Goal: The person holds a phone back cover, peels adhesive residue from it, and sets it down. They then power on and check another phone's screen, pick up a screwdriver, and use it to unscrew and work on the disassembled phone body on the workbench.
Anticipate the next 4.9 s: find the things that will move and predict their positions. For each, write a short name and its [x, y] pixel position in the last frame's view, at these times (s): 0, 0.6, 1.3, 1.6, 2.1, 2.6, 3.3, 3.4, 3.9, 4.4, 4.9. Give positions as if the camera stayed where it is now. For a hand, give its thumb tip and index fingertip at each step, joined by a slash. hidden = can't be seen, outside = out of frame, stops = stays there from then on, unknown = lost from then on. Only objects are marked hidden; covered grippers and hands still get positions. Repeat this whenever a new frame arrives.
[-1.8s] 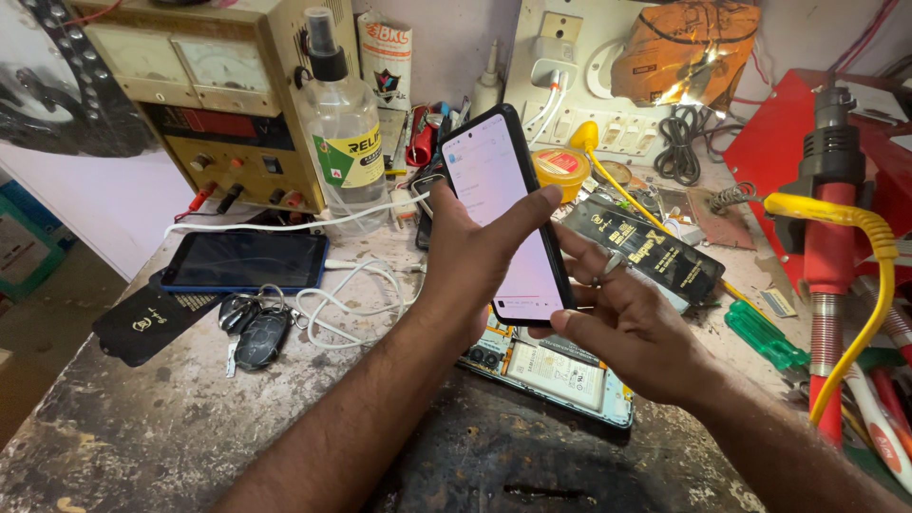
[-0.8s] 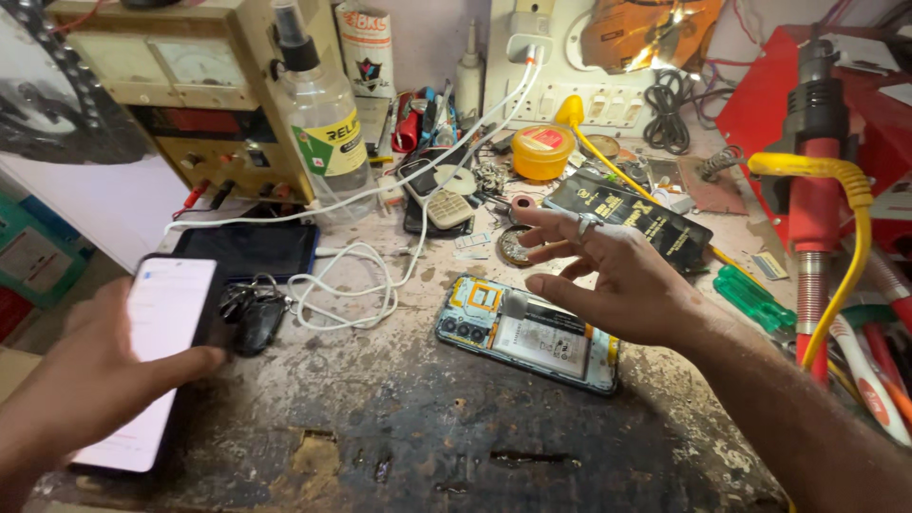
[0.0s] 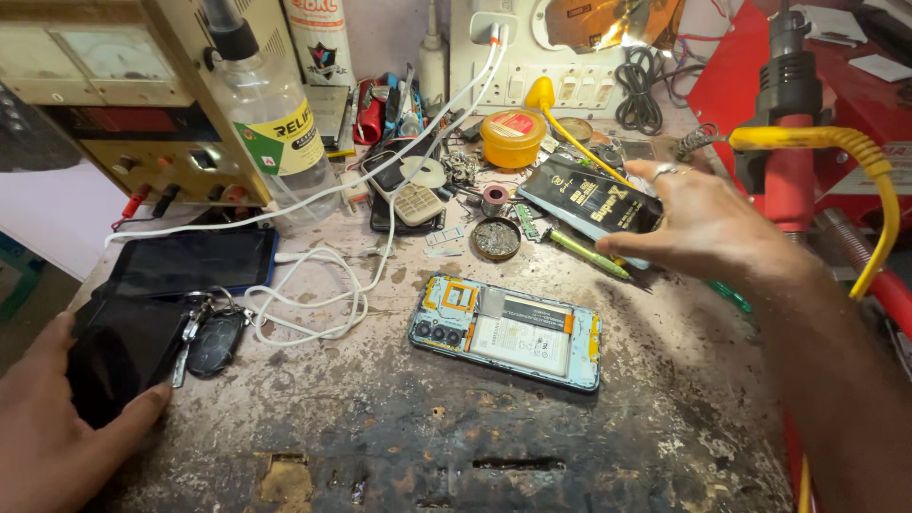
black smartphone: [121, 363] [113, 366] [96, 377] [96, 377] [114, 374] [99, 389] [58, 399] [58, 395] [72, 387] [103, 365] [144, 341]
left hand: [161, 392]/[58, 319] [166, 394]/[48, 331] [514, 261]/[505, 196] [327, 279]/[304, 228] [180, 386]/[45, 333] [161, 376]/[16, 323] [93, 356]/outside [93, 351]/outside [115, 341]/outside [159, 375]/[37, 319] [178, 308]/[84, 258]
right hand: [601, 250]/[640, 164] [603, 265]/[625, 178] [607, 263]/[626, 183] [597, 262]/[619, 191] [601, 259]/[622, 189] [599, 259]/[623, 188] [601, 260]/[622, 189] [601, 259]/[624, 189] [599, 259]/[621, 189] [596, 260]/[625, 186] [602, 228]/[620, 174]

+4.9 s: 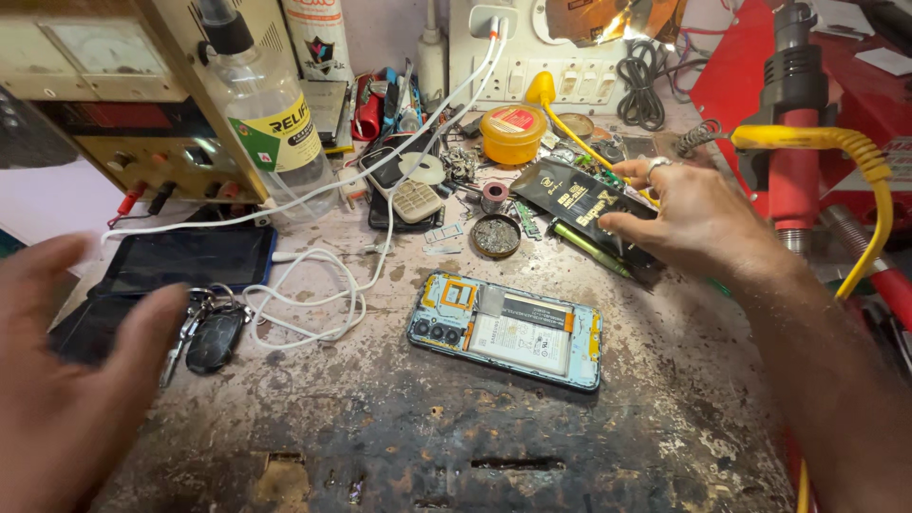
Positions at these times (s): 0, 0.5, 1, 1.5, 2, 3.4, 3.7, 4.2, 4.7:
green precision screwdriver: [591, 251] [581, 245] [581, 248] [614, 235] [604, 253] [603, 251] [593, 254] stops
opened light blue phone body: [504, 331] [504, 339] [477, 342] [480, 345] [481, 347] hidden [483, 342] stops
left hand: [176, 306]/[80, 256] [528, 414]/[531, 278] [533, 435]/[535, 300] [551, 439]/[550, 305] [551, 429]/[551, 313] unknown
right hand: [603, 225]/[622, 170] [583, 261]/[586, 235] [598, 271]/[602, 255] [626, 263]/[667, 182] [617, 295]/[652, 216] [608, 291]/[651, 210] [606, 301]/[633, 219] [604, 288]/[639, 217] [601, 280]/[636, 213]

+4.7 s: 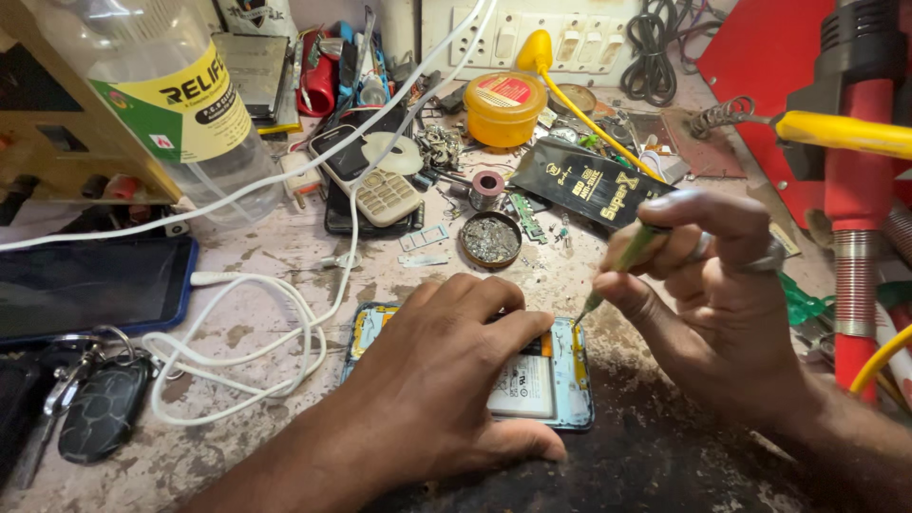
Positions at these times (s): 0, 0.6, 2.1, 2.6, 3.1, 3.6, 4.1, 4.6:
green precision screwdriver: [621, 265] [597, 258] [601, 264] [632, 233] [597, 260] [596, 271] [585, 274] [589, 268]
opened light blue phone body: [470, 365] [456, 355] [454, 351] [456, 350] [464, 354] stops
left hand: [560, 460]/[545, 325] [560, 337]/[557, 316] [548, 320]/[556, 319] [532, 288]/[537, 290] [515, 429]/[519, 333] [510, 431]/[517, 349] stops
right hand: [610, 285]/[657, 208] [597, 288]/[634, 208] [586, 313]/[629, 205] [613, 252]/[685, 140] [589, 299]/[642, 212] [573, 315]/[640, 220] [582, 316]/[620, 231] [579, 289]/[631, 213]

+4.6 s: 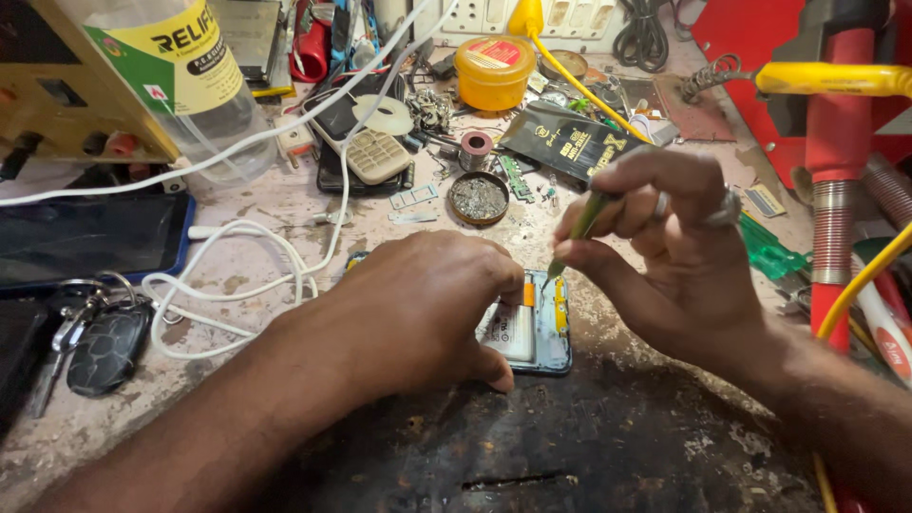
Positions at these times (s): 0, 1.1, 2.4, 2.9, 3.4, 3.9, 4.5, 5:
green precision screwdriver: [577, 231] [579, 230] [610, 215] [588, 256] [701, 159] [621, 215] [589, 257] [580, 265]
left hand: [499, 386]/[507, 310] [520, 302]/[533, 289] [533, 279]/[534, 267] [524, 371]/[533, 298] [571, 275]/[553, 266] [408, 140]/[378, 146] [526, 274]/[507, 237] [541, 384]/[540, 279]
right hand: [568, 252]/[618, 174] [580, 264]/[623, 180] [593, 241]/[645, 136] [584, 288]/[633, 183] [651, 206]/[774, 94] [608, 252]/[672, 140] [582, 294]/[627, 189] [569, 310]/[606, 220]

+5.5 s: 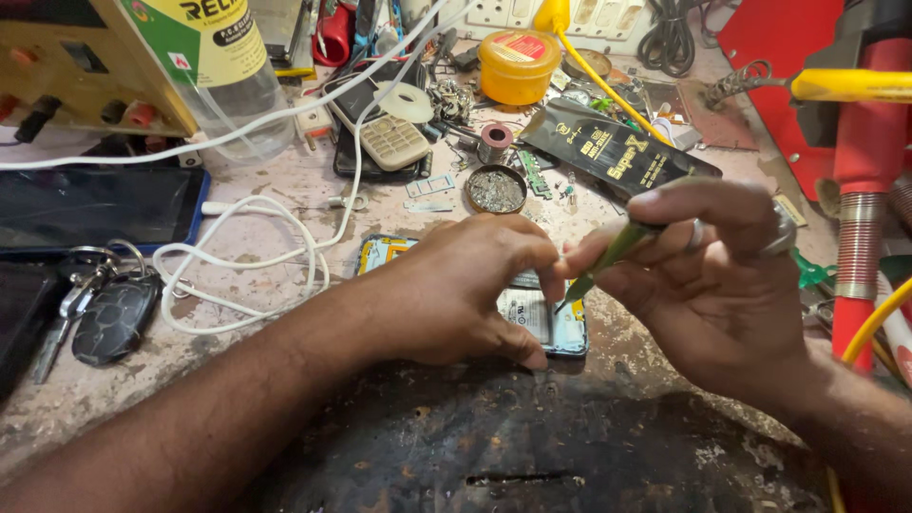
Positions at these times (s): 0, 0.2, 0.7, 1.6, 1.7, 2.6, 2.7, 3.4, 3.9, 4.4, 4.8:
green precision screwdriver: [606, 259] [605, 259] [604, 259] [607, 256] [602, 251] [665, 176] [663, 175] [645, 168] [637, 164] [620, 188] [619, 195]
left hand: [536, 371]/[552, 301] [535, 372]/[553, 314] [545, 329]/[550, 312] [533, 326]/[552, 311] [535, 324]/[550, 312] [550, 303]/[543, 281] [541, 300]/[535, 281] [553, 233]/[551, 232] [557, 248]/[544, 252] [526, 255]/[523, 252] [530, 273]/[529, 261]
right hand: [604, 282]/[649, 197] [598, 278]/[651, 194] [597, 286]/[645, 192] [588, 314]/[649, 195] [594, 294]/[643, 189] [645, 200]/[731, 97] [648, 194]/[739, 91] [621, 190]/[703, 96] [611, 188]/[692, 110] [602, 214]/[666, 116] [602, 220]/[664, 125]

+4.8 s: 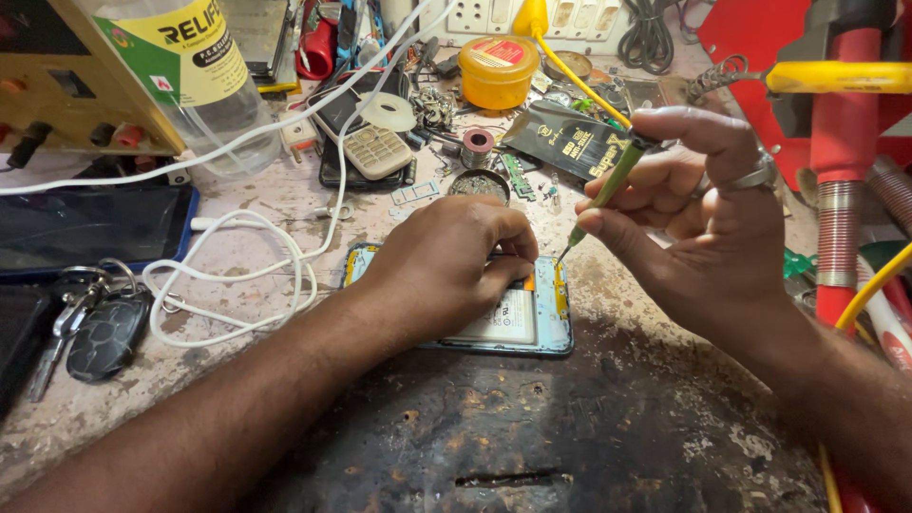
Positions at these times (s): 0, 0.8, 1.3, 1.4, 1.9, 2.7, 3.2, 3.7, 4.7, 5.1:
green precision screwdriver: [604, 194] [594, 197] [591, 205] [591, 205] [592, 213] [626, 173] [598, 191] [578, 208] [576, 218] [580, 216]
left hand: [522, 274]/[521, 263] [533, 272]/[549, 260] [530, 266]/[541, 255] [529, 265]/[542, 259] [530, 273]/[539, 265] [521, 261]/[519, 263] [526, 263]/[514, 247] [508, 272]/[504, 258] [516, 230]/[510, 223] [524, 254]/[519, 256]
right hand: [589, 219]/[644, 123] [588, 229]/[629, 140] [584, 240]/[628, 145] [584, 240]/[630, 144] [573, 244]/[626, 151] [609, 195]/[681, 100] [582, 209]/[624, 109] [563, 222]/[583, 128] [572, 229]/[558, 161] [574, 223]/[561, 154]

